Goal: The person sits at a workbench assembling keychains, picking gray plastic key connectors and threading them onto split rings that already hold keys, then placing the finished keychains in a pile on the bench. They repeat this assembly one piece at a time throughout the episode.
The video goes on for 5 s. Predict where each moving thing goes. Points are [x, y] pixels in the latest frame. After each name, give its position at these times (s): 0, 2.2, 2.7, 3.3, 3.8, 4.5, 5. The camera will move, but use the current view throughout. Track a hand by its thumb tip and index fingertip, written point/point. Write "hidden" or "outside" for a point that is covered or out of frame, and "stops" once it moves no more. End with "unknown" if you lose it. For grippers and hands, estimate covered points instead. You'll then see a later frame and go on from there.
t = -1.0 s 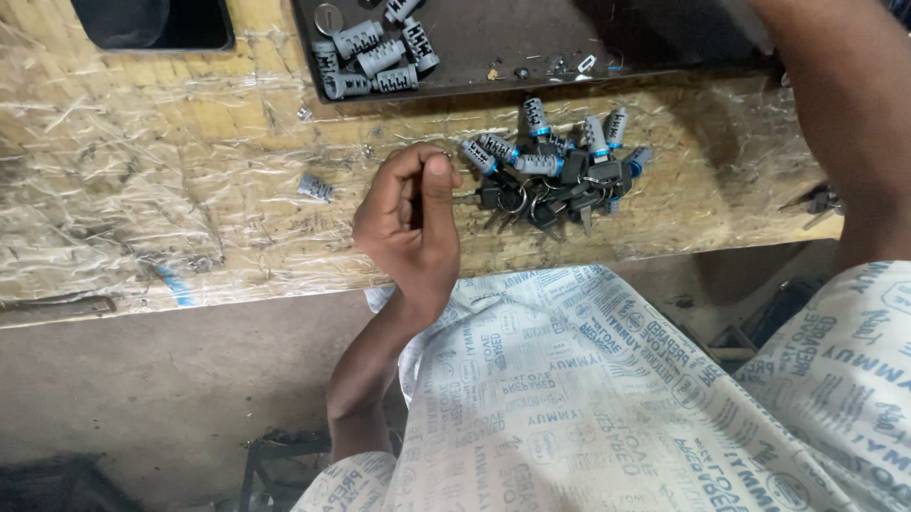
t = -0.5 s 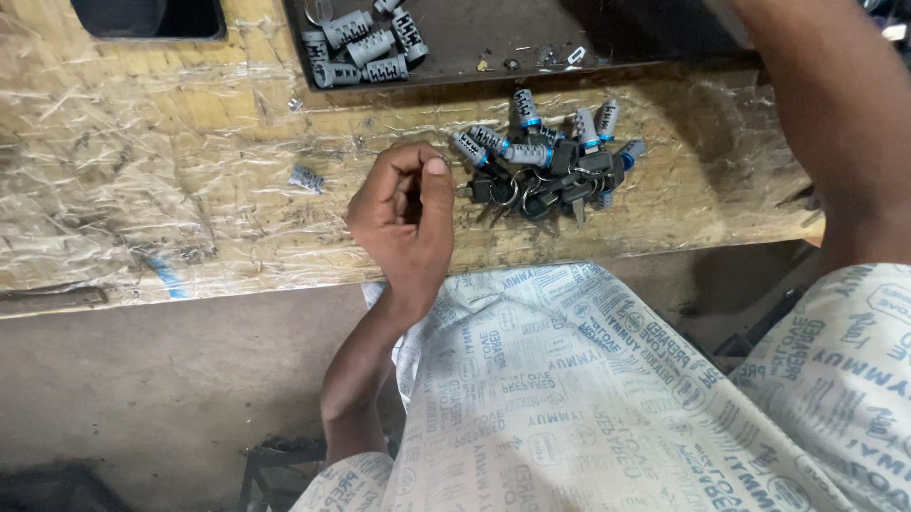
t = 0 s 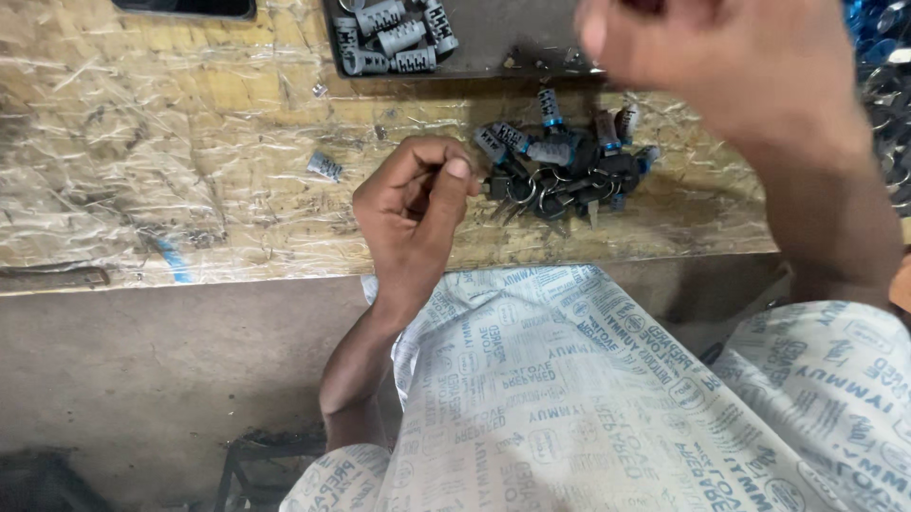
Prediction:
gray slotted lock cylinder: hidden hidden hidden hidden hidden [562, 204] [580, 217]
small metal lock shutter: hidden hidden [561, 216] [552, 193] [545, 201] [535, 215] [566, 213]
left hand: [466, 164]/[474, 162] [475, 155]/[485, 158] [541, 217]/[557, 217] [555, 200]/[566, 191] [466, 167]/[478, 159] [514, 206]/[532, 229] [551, 213]/[555, 219]
right hand: [555, 100]/[550, 75] [550, 36]/[548, 29] [572, 219]/[594, 227] [580, 196]/[572, 184] unknown

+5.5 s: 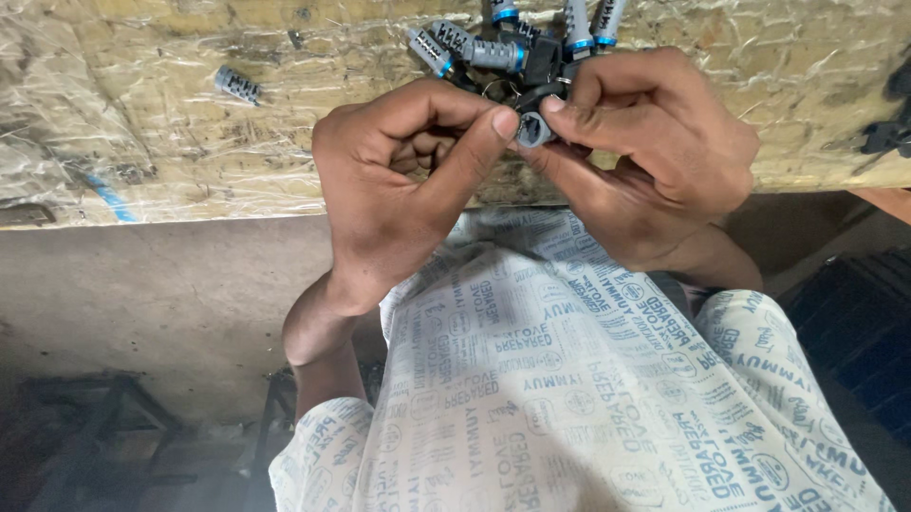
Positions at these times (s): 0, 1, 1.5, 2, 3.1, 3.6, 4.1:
gray slotted lock cylinder: [532, 129] [460, 126] [389, 88] [402, 98] [478, 207] [443, 117] [466, 118]
blue round cap: hidden hidden hidden hidden [491, 202] [460, 116] [476, 116]
black-headed keys on a ring: hidden hidden hidden hidden hidden [564, 112] [517, 127]
left hand: [503, 119]/[496, 136] [425, 131]/[415, 119] [373, 87]/[363, 81] [395, 104]/[390, 87] [494, 198]/[511, 171] [460, 132]/[468, 96] [470, 121]/[482, 102]
right hand: [527, 145]/[559, 107] [500, 152]/[534, 116] outside outside [518, 212]/[515, 217] [575, 106]/[590, 86] [546, 101]/[514, 77]

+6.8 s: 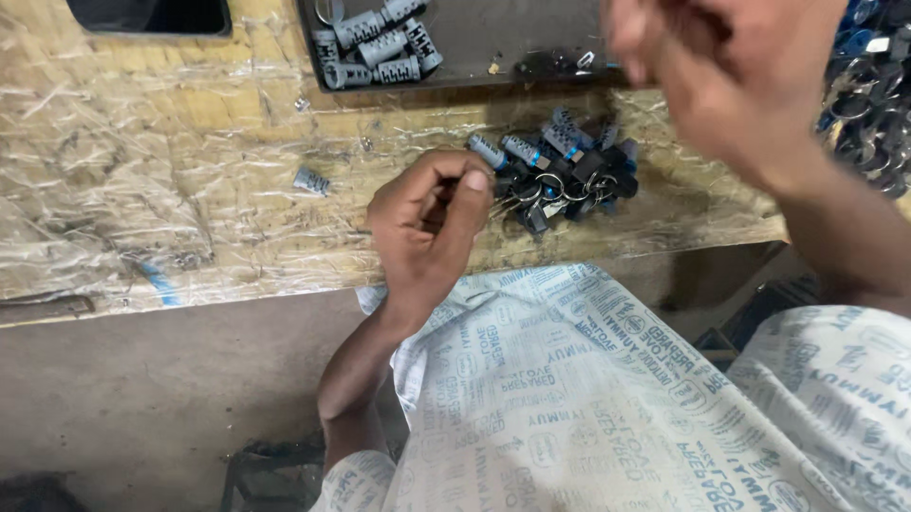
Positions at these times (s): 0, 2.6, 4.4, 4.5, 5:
gray slotted lock cylinder: [403, 6] hidden hidden [543, 171] [556, 216]
small metal lock shutter: hidden [463, 177] [471, 193] [498, 214] [541, 214]
left hand: [481, 175]/[488, 177] [456, 178]/[470, 187] [454, 192]/[476, 205] [479, 205]/[505, 219] [526, 219]/[530, 233]
right hand: [604, 58]/[603, 79] [496, 116]/[520, 85] unknown

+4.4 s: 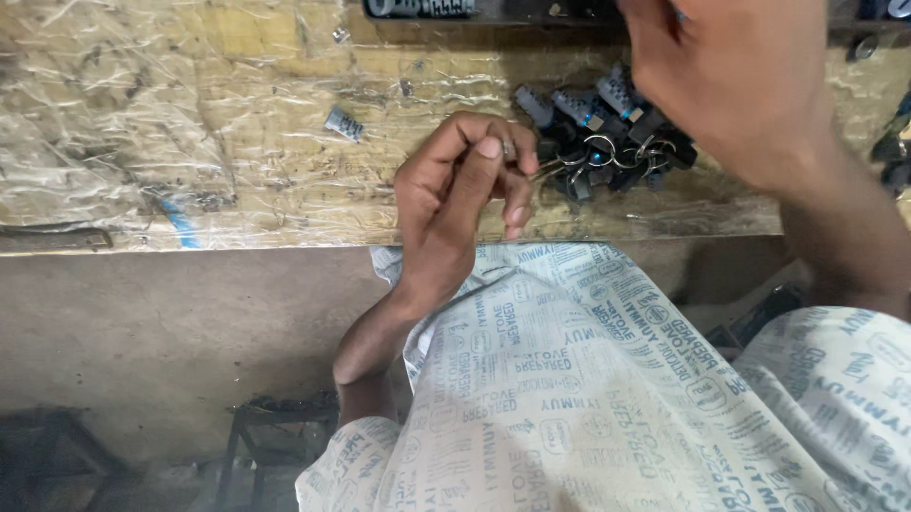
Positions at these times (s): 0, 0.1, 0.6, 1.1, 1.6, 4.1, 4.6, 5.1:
gray slotted lock cylinder: hidden [592, 127] [599, 183] [591, 182] [595, 191] [473, 151] [487, 190] [564, 222]
small metal lock shutter: [508, 148] [538, 171] [583, 177] [579, 178] hidden hidden hidden hidden
left hand: [490, 146]/[513, 162] [519, 160]/[544, 178] [566, 181]/[568, 197] [568, 177]/[560, 186] [574, 182]/[580, 171] [466, 142]/[460, 137] [480, 185]/[472, 176] [555, 226]/[561, 216]

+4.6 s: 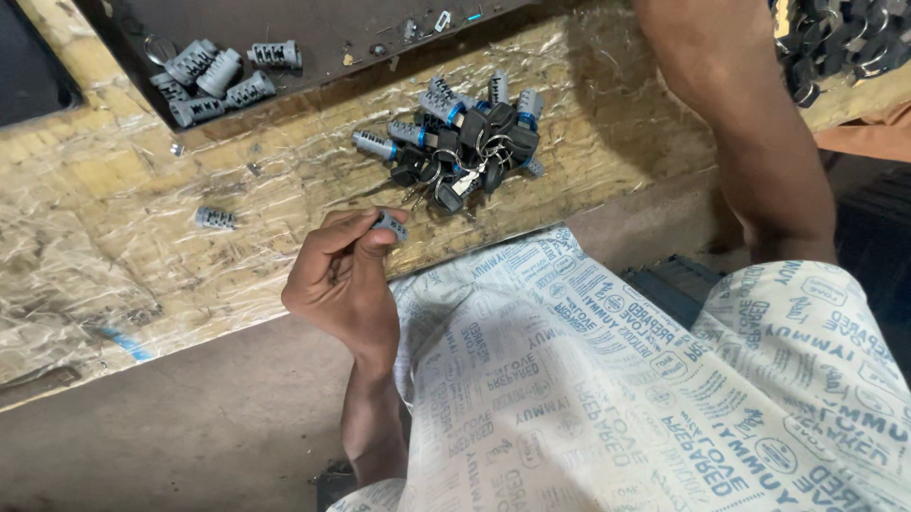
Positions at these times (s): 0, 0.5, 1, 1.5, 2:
gray slotted lock cylinder: [391, 226] [464, 235] [423, 256] [381, 278] [361, 249]
blue round cap: hidden hidden [488, 291] [390, 276] [373, 248]
left hand: [385, 223]/[371, 218] [461, 240]/[453, 231] [480, 290]/[467, 279] [383, 267]/[394, 253] [366, 263]/[377, 220]

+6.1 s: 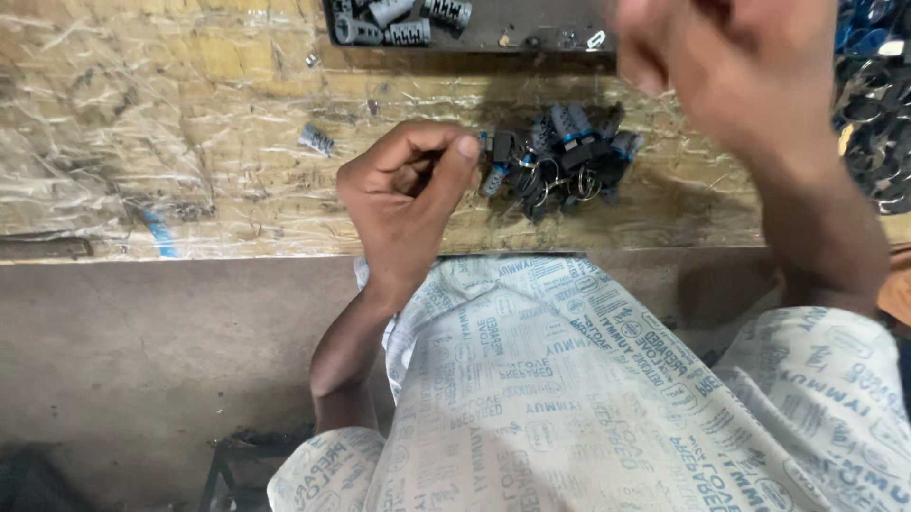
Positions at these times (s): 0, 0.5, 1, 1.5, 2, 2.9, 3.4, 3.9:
small metal lock shutter: hidden [550, 183] [563, 170] hidden hidden [562, 207] [524, 195] [452, 170]
left hand: [468, 143]/[473, 146] [540, 184]/[537, 181] [559, 174]/[553, 171] [468, 147]/[467, 150] [467, 146]/[470, 150] [542, 206]/[558, 205] [516, 197]/[525, 191] [443, 167]/[455, 173]
right hand: [623, 44]/[623, 87] [578, 173]/[559, 187] [580, 167]/[572, 170] unknown

